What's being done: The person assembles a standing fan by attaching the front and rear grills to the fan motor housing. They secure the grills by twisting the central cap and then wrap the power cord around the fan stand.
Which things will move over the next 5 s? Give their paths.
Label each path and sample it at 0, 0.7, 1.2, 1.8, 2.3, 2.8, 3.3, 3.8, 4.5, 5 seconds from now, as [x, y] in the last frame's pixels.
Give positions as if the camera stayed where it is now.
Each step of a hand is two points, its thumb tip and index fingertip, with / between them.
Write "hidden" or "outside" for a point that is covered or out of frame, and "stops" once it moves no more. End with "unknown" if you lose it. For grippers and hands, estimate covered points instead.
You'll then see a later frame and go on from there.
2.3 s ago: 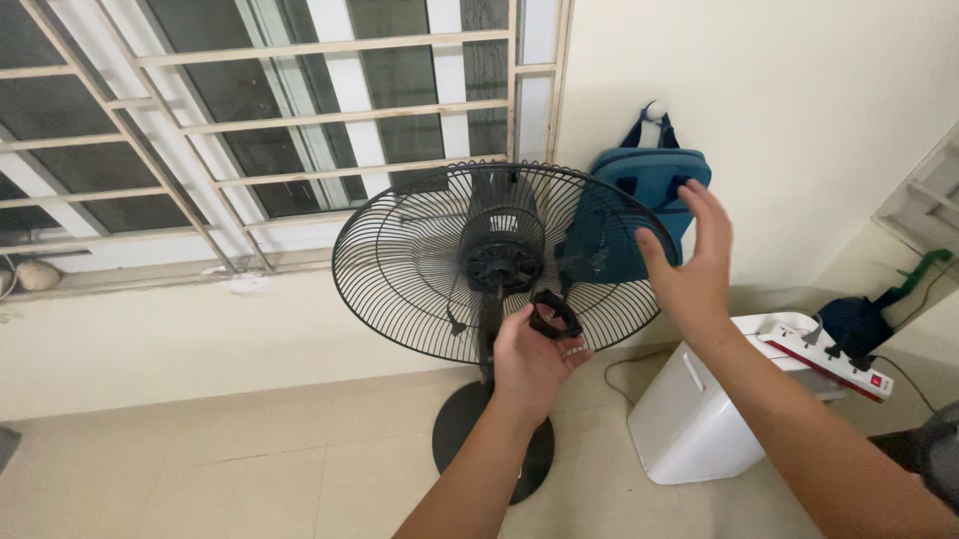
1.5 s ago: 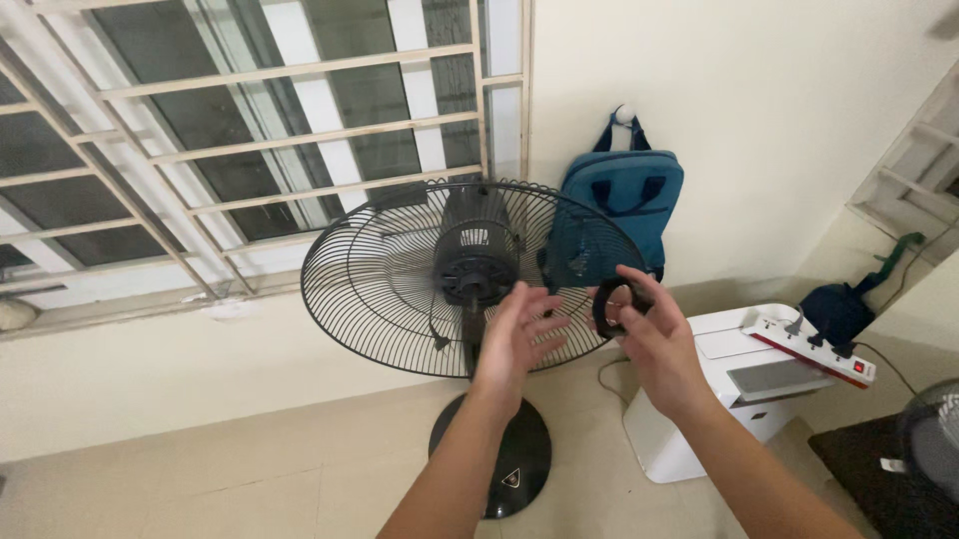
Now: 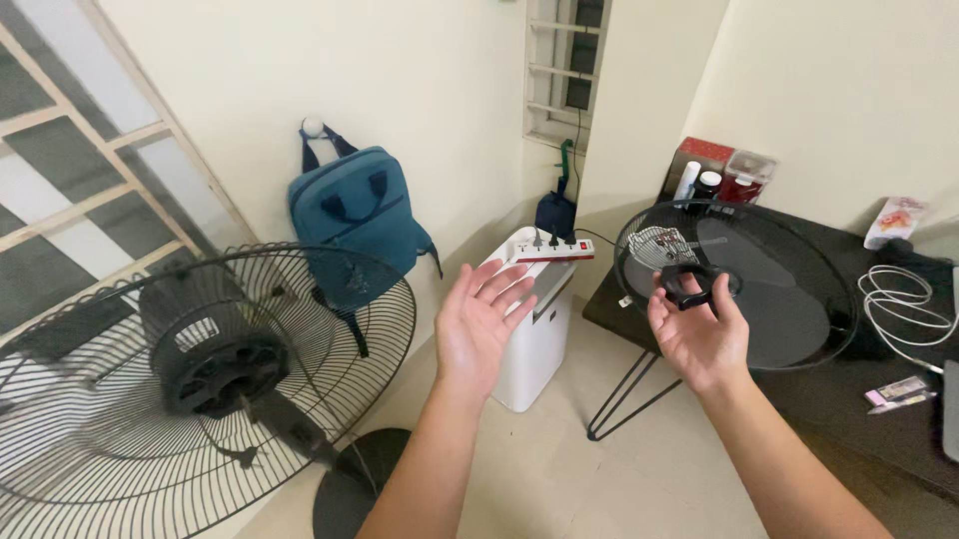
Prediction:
black plastic locking ring: [694, 286] [733, 271] [755, 306] [745, 326] [723, 303] [723, 303] hidden hidden hidden hidden
black wire rear fan grill: [210, 382] [210, 382] [210, 382] [210, 382] [210, 382] [210, 382] [210, 382] [257, 354] stops
left hand: [463, 269]/[500, 265] [591, 202]/[616, 202] [647, 202]/[666, 209] [638, 214]/[652, 219] [581, 228]/[593, 229] [413, 298]/[423, 294] [229, 431]/[241, 426] [228, 395]/[235, 395] [231, 364]/[237, 375] [231, 362]/[238, 377]
right hand: [728, 273]/[684, 271] [724, 276]/[756, 260] [740, 308]/[771, 291] [740, 338]/[759, 309] [727, 289]/[748, 271] [564, 233]/[573, 203] [355, 261]/[343, 205] [294, 268]/[283, 224] [293, 239]/[284, 230] [288, 242]/[278, 233]

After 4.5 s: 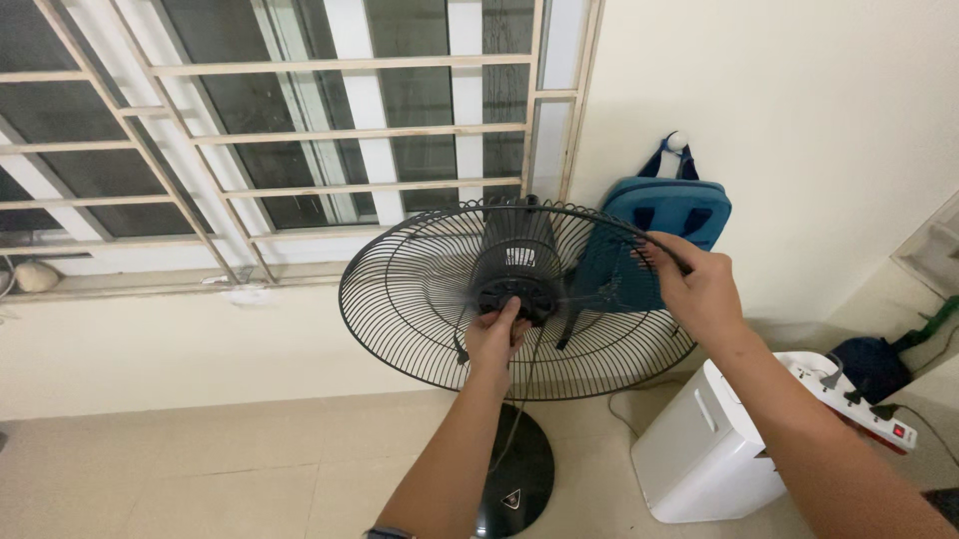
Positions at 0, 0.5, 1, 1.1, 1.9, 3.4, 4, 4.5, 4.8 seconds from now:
black wire rear fan grill: [518, 301] [520, 300] [521, 302] [520, 301] [520, 302] [529, 329] [556, 351] [605, 377] [649, 397]
left hand: [516, 302]/[509, 312] [516, 301]/[509, 314] [517, 299]/[509, 310] [518, 301]/[510, 311] [516, 301]/[509, 315] [523, 323]/[513, 334] [536, 351]/[525, 363] [552, 383]/[532, 382] [565, 391]/[547, 377]
right hand: [652, 249]/[648, 236] [648, 250]/[643, 236] [654, 261]/[650, 247] [655, 259]/[652, 243] [651, 250]/[645, 238] [671, 289]/[665, 274] [734, 321]/[731, 317] [813, 383]/[799, 379] [909, 441]/[898, 441]

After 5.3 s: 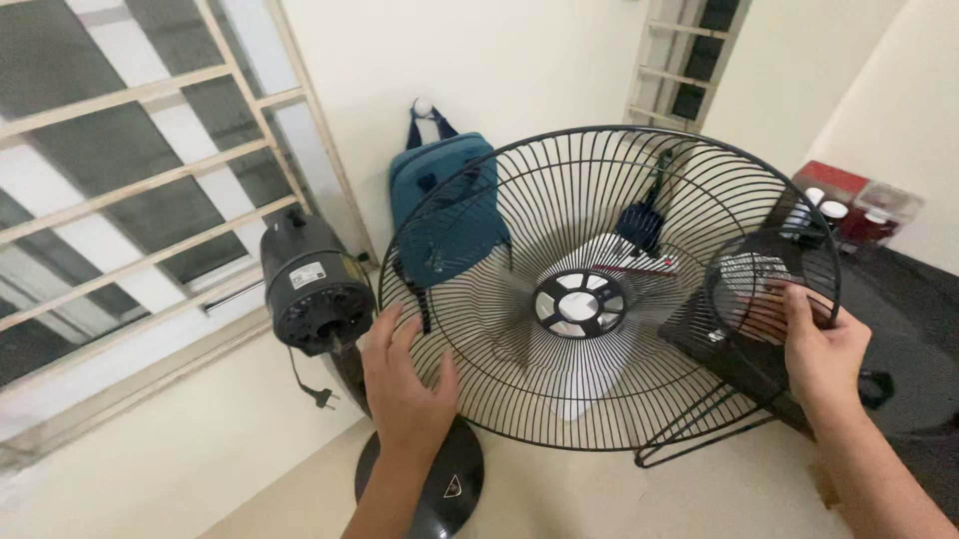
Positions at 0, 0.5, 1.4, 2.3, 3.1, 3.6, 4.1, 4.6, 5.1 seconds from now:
black wire rear fan grill: [592, 296] [739, 283] [859, 307] [867, 325] [865, 332] [859, 332] [865, 325] stops
left hand: [444, 351]/[413, 320] [556, 327]/[525, 277] [682, 334]/[663, 319] [755, 351]/[736, 327] [765, 349]/[737, 329] [762, 344]/[745, 324] [771, 335]/[750, 314] [771, 342]/[760, 333] [784, 324]/[739, 314]
right hand: [793, 288]/[782, 290] outside/[938, 346] outside outside outside outside outside outside outside

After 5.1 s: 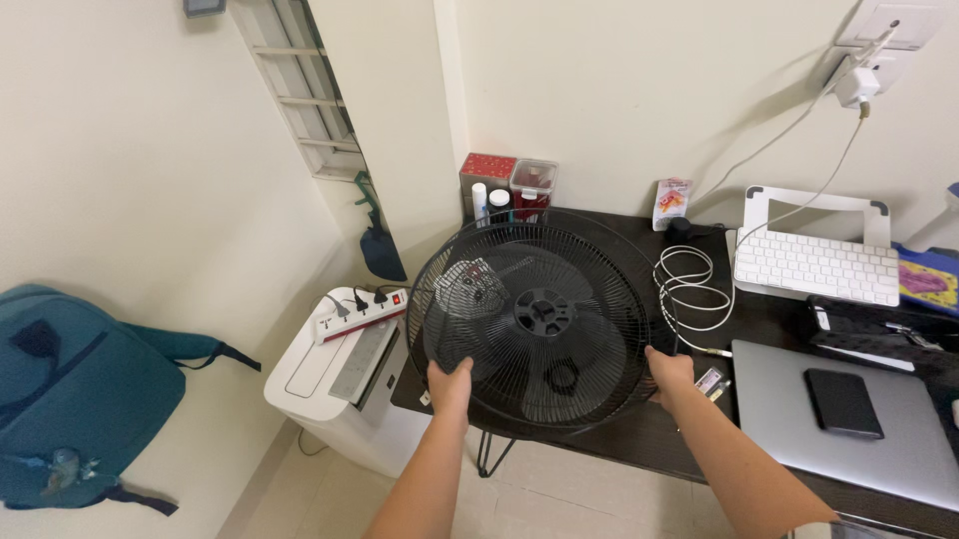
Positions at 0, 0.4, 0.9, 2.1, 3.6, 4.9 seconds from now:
left hand: [469, 358]/[436, 357] [427, 305]/[403, 301] [297, 346]/[271, 348] outside outside outside
right hand: [649, 346]/[661, 360] [650, 329]/[683, 327] [553, 305]/[579, 290] outside outside outside

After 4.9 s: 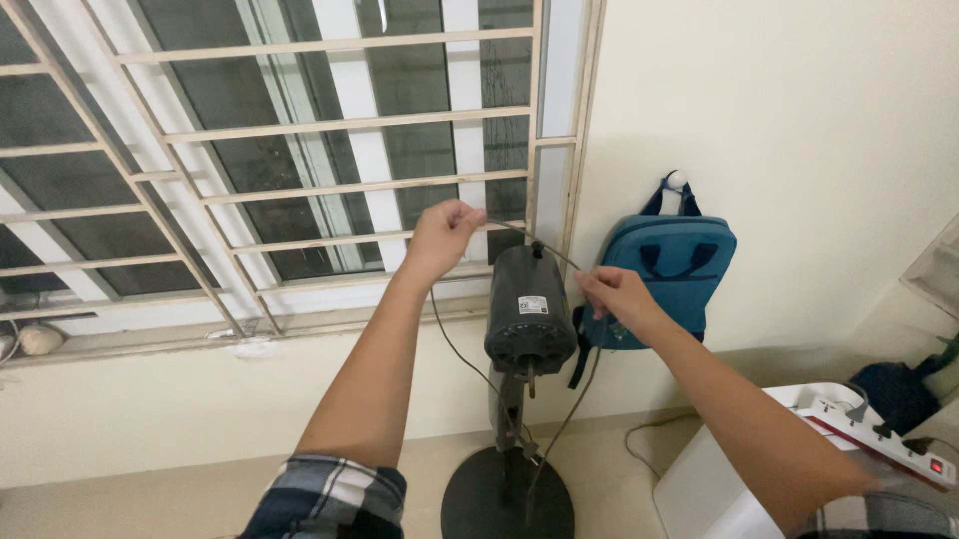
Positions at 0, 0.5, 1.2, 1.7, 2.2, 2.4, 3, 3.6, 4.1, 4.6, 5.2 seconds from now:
gray fan power cord: [527, 235] [554, 234] [550, 229] [552, 239] [566, 207] [569, 183] [588, 187] [570, 249] [579, 239] [586, 240] [532, 205]
left hand: [482, 214]/[475, 223] [522, 237]/[503, 253] [482, 241]/[465, 267] [541, 230]/[526, 257] [519, 175]/[502, 214] [505, 168]/[491, 210] [527, 238]/[519, 248] [565, 266]/[561, 222] [560, 274]/[541, 282] [510, 270]/[499, 291] [454, 214]/[458, 240]
right hand: [578, 273]/[587, 297] [579, 240]/[596, 262] [612, 237]/[619, 257] [559, 253]/[579, 247] [578, 274]/[576, 289] [609, 241]/[623, 275] [688, 151]/[651, 121] [581, 217]/[579, 282] [596, 238]/[627, 252] [679, 218]/[688, 228] [607, 210]/[624, 238]

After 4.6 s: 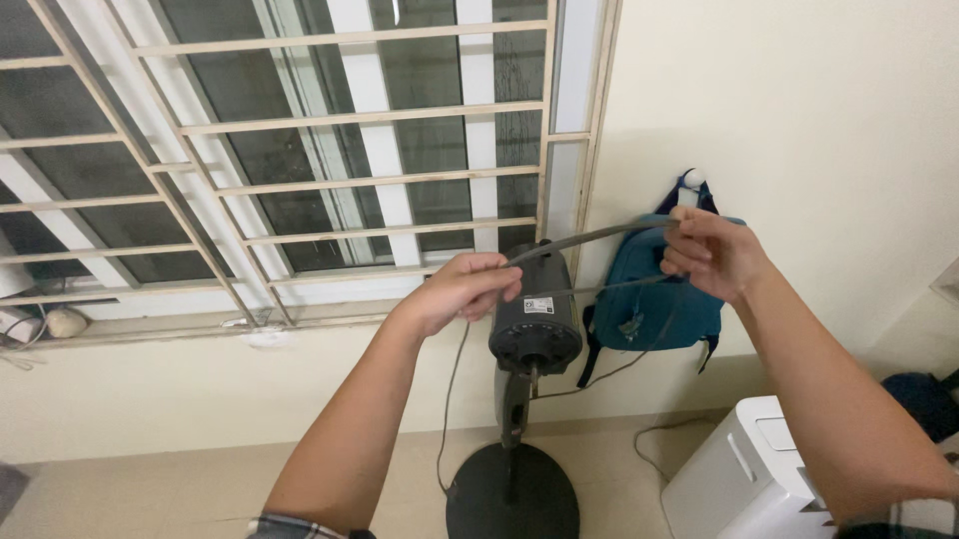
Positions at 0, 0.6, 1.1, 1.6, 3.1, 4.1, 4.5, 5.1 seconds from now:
gray fan power cord: [587, 240] [535, 204] [538, 221] [539, 241] [557, 261] stops
left hand: [512, 269]/[502, 290] [459, 213]/[463, 238] [478, 229]/[485, 247] [484, 249]/[493, 262] [530, 235]/[515, 219] [438, 351]/[422, 322] [450, 346]/[434, 316] [458, 333]/[443, 303]
right hand: [685, 218]/[694, 229] [613, 209]/[629, 238] [603, 238]/[601, 256] [585, 262]/[588, 256] [586, 258]/[593, 236] [770, 337]/[740, 315] [742, 329]/[714, 311] [727, 320]/[702, 302]

